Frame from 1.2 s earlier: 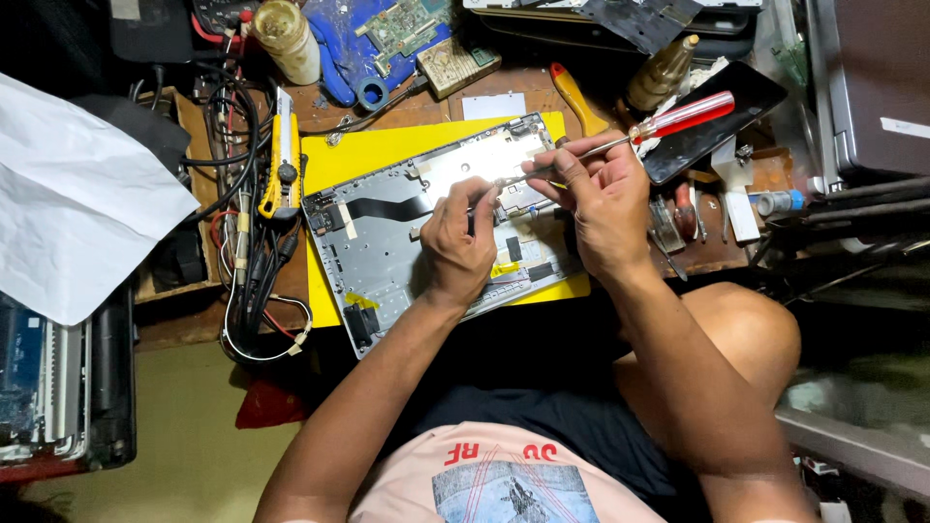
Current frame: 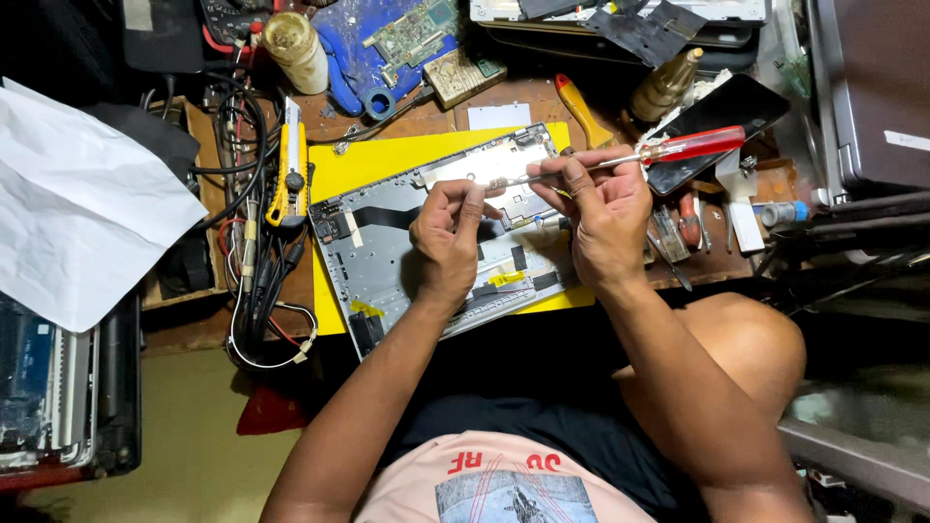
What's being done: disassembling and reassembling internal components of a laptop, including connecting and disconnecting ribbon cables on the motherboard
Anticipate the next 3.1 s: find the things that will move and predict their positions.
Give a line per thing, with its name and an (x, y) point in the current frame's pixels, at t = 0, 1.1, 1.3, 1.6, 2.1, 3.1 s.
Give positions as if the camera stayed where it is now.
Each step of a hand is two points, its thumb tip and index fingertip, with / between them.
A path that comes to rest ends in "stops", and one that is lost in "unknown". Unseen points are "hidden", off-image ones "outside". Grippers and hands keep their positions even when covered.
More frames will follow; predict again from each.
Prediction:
red-handled screwdriver: (639, 155) (634, 80) (624, 81) (606, 63) (600, 63) (601, 88)
left hand: (478, 190)/(485, 191) (542, 221)/(528, 177) (542, 220)/(528, 177) (542, 220)/(526, 177) (542, 222)/(526, 177) (506, 136)/(502, 134)
right hand: (571, 156)/(578, 157) (580, 112)/(577, 110) (570, 108)/(571, 107) (541, 104)/(554, 92) (550, 95)/(549, 75) (547, 109)/(557, 122)

